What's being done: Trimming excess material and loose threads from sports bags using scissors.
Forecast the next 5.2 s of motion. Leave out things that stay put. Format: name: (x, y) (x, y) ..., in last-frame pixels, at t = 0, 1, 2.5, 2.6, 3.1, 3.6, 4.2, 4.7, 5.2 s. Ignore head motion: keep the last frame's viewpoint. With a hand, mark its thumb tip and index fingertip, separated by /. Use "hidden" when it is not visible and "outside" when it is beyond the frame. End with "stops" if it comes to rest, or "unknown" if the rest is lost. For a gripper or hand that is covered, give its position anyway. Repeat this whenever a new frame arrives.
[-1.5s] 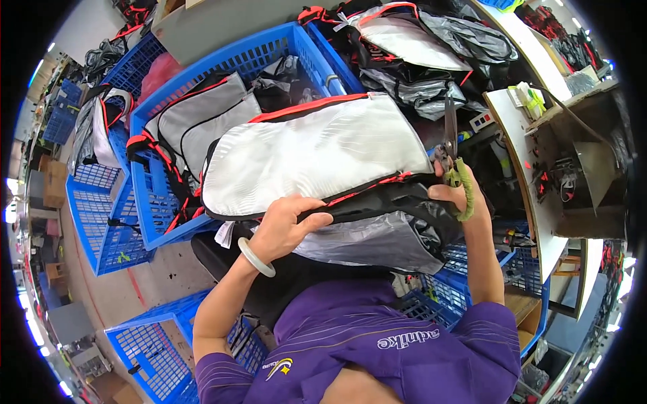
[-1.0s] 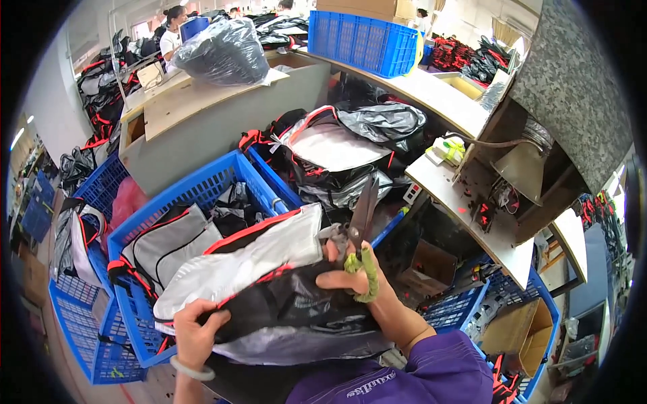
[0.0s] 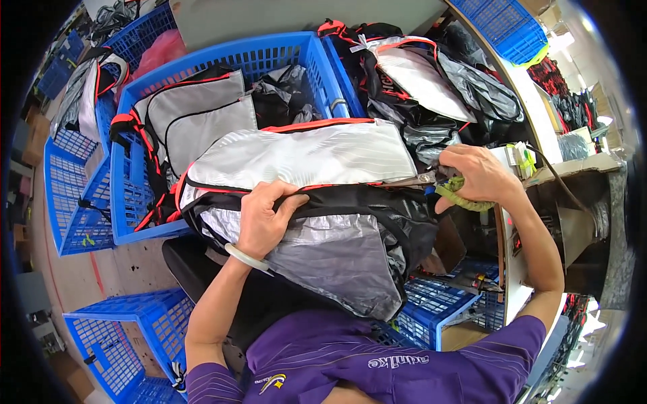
scissors with green-wrapped handles: (435, 180) (423, 171) (411, 176) (421, 172) (295, 198) (294, 158) (340, 203) (333, 201) (328, 195)
silver and black sports bag with red trim: (308, 197) (294, 201) (301, 203) (304, 213) (304, 202) (265, 225) (268, 233) (265, 230) (263, 229)
left hand: (303, 199)/(297, 194) (310, 199)/(296, 197) (266, 239)/(240, 239) (303, 253)/(272, 243) (261, 232)/(247, 223) (258, 229)/(237, 241) (258, 244)/(236, 250) (256, 241)/(233, 249) (260, 243)/(229, 228)
right hand: (438, 207)/(454, 169) (422, 207)/(439, 174) (410, 202)/(416, 186) (415, 199)/(413, 185) (301, 237)/(302, 205) (295, 185)/(296, 151) (352, 242)/(355, 191) (343, 238)/(357, 193) (339, 231)/(356, 190)

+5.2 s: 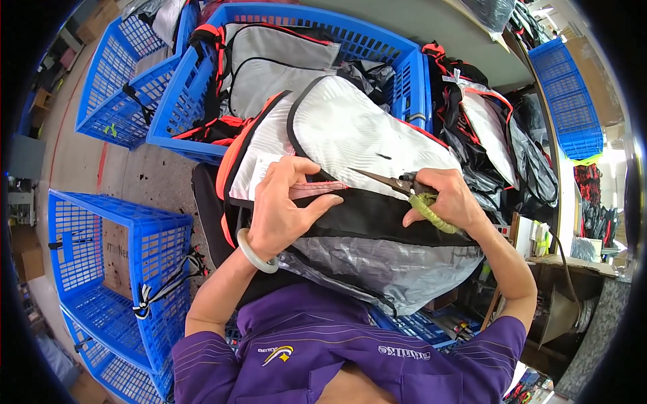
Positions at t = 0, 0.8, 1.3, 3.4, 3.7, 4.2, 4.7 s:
scissors with green-wrapped handles: (408, 189) (391, 198) (478, 206) (610, 240) (562, 198) (349, 98) (334, 89)
silver and black sports bag with red trim: (349, 190) (347, 186) (351, 195) (569, 139) (521, 141) (514, 134) (514, 134)
silver and black sports bag with red trim: (271, 85) (271, 85) (271, 85) (271, 85) (271, 85) (271, 85) (289, 111)
left hand: (338, 201)/(315, 174) (333, 202)/(299, 183) (323, 231)/(324, 223) (561, 99)/(568, 91) (382, 185)/(384, 166) (303, 143)/(292, 139) (310, 93)/(305, 78)
right hand: (405, 224)/(432, 195) (386, 230)/(410, 198) (456, 217)/(477, 215) (613, 228)/(622, 235) (558, 191)/(562, 196) (353, 100)/(356, 88) (330, 96)/(338, 91)

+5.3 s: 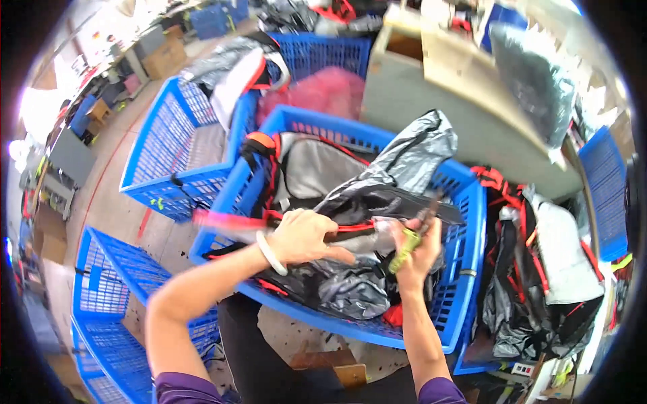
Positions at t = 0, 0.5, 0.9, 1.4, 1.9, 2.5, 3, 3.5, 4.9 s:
scissors with green-wrapped handles: (417, 232) hidden hidden (479, 370) (470, 349) (473, 337) (476, 336) (461, 346) (452, 344)
silver and black sports bag with red trim: (364, 217) outside outside outside outside (345, 396) (344, 398) outside outside
left hand: (349, 258)/(326, 240) (485, 326)/(499, 268) outside/(536, 393) (327, 386)/(364, 361) (343, 359)/(337, 349) (349, 336)/(319, 346) (342, 338)/(322, 349) (343, 348)/(333, 352) (286, 351)/(276, 347)

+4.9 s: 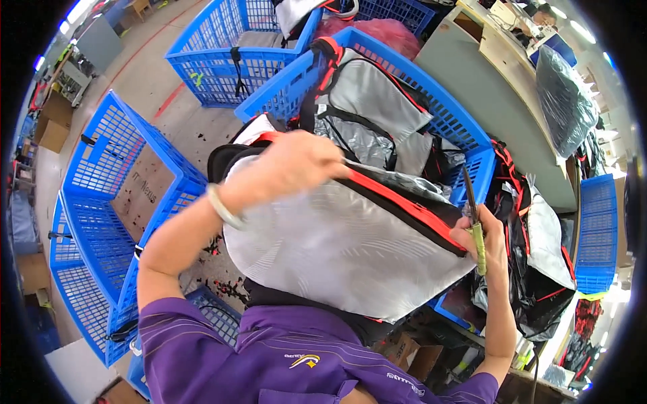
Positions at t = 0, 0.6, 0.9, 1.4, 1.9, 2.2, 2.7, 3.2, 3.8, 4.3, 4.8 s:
scissors with green-wrapped handles: (473, 217) (459, 186) (334, 142) (307, 137) (365, 160) (358, 162) (358, 161) (349, 164) (460, 273) (430, 276) (498, 278)
silver and black sports bag with red trim: (344, 237) (326, 233) (307, 232) (299, 222) (310, 216) (308, 215) (306, 214) (304, 217) (338, 220) (354, 219) (371, 284)
left hand: (338, 179)/(330, 173) (314, 170)/(327, 151) (285, 164)/(289, 150) (288, 157)/(284, 157) (279, 169)/(272, 166) (278, 171)/(270, 168) (276, 171)/(267, 167) (273, 174)/(266, 172) (303, 146)/(288, 129) (316, 310)/(325, 295) (315, 322)/(324, 308)
right hand: (455, 234)/(466, 228) (420, 201)/(428, 169) (328, 176)/(341, 154) (303, 154)/(321, 133) (360, 200)/(384, 157) (354, 199)/(379, 159) (352, 198)/(379, 161) (349, 203)/(374, 163) (439, 268)/(446, 267) (407, 281)/(422, 283) (458, 289)/(472, 281)

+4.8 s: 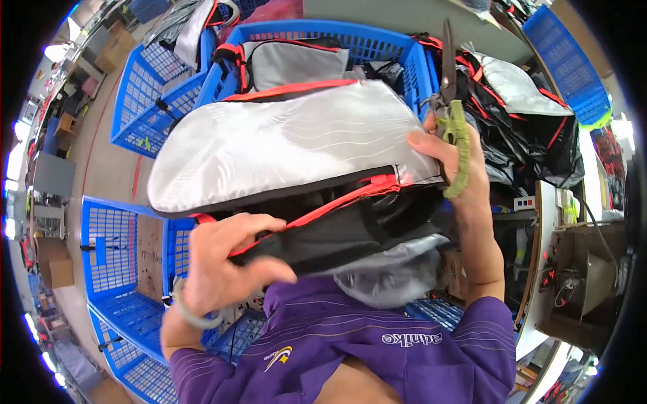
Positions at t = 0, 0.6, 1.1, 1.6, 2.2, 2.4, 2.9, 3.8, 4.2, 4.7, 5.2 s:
scissors with green-wrapped handles: (449, 106) (439, 121) (440, 145) (440, 157) (378, 118) (379, 126) (332, 118) (500, 196) (495, 229) (498, 234) (519, 213)
silver and black sports bag with red trim: (308, 177) (323, 160) (323, 151) (319, 153) (304, 152) (298, 153) (303, 155) (449, 194) (465, 192) (463, 186) (453, 173)
left hand: (281, 244)/(279, 224) (302, 165)/(300, 161) (312, 165)/(310, 155) (311, 169)/(305, 160) (317, 161)/(309, 150) (309, 163)/(300, 152) (314, 158)/(309, 155) (468, 201)/(465, 196) (466, 195)/(471, 188) (460, 195)/(467, 184) (440, 161)/(439, 151)
right hand: (414, 140)/(429, 128) (406, 140)/(427, 137) (444, 173)/(452, 132) (450, 182)/(455, 148) (381, 148)/(392, 120) (381, 156)/(390, 130) (346, 154)/(341, 136) (485, 213)/(502, 209) (485, 251)/(503, 229) (486, 253)/(500, 246) (493, 227)/(507, 218)

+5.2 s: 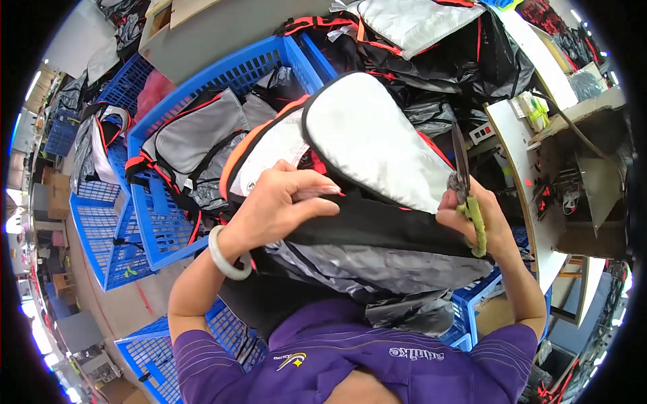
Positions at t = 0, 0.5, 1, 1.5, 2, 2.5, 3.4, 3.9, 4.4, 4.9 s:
scissors with green-wrapped handles: (465, 190) (416, 194) (396, 190) (392, 185) (379, 181) (369, 184) (518, 181) hidden (505, 64) (463, 117)
silver and black sports bag with red trim: (359, 202) (358, 207) (349, 204) (349, 202) (342, 200) (339, 201) (394, 195) outside (448, 19) (385, 43)
left hand: (333, 206)/(329, 192) (328, 194)/(313, 192) (324, 194)/(301, 155) (313, 196)/(295, 142) (313, 196)/(279, 137) (311, 198)/(274, 137) (324, 180)/(324, 161) unknown
right hand: (438, 224)/(453, 204) (406, 234)/(430, 193) (392, 231)/(420, 190) (387, 224)/(412, 183) (381, 225)/(399, 173) (366, 225)/(392, 181) (487, 184)/(500, 187) unknown

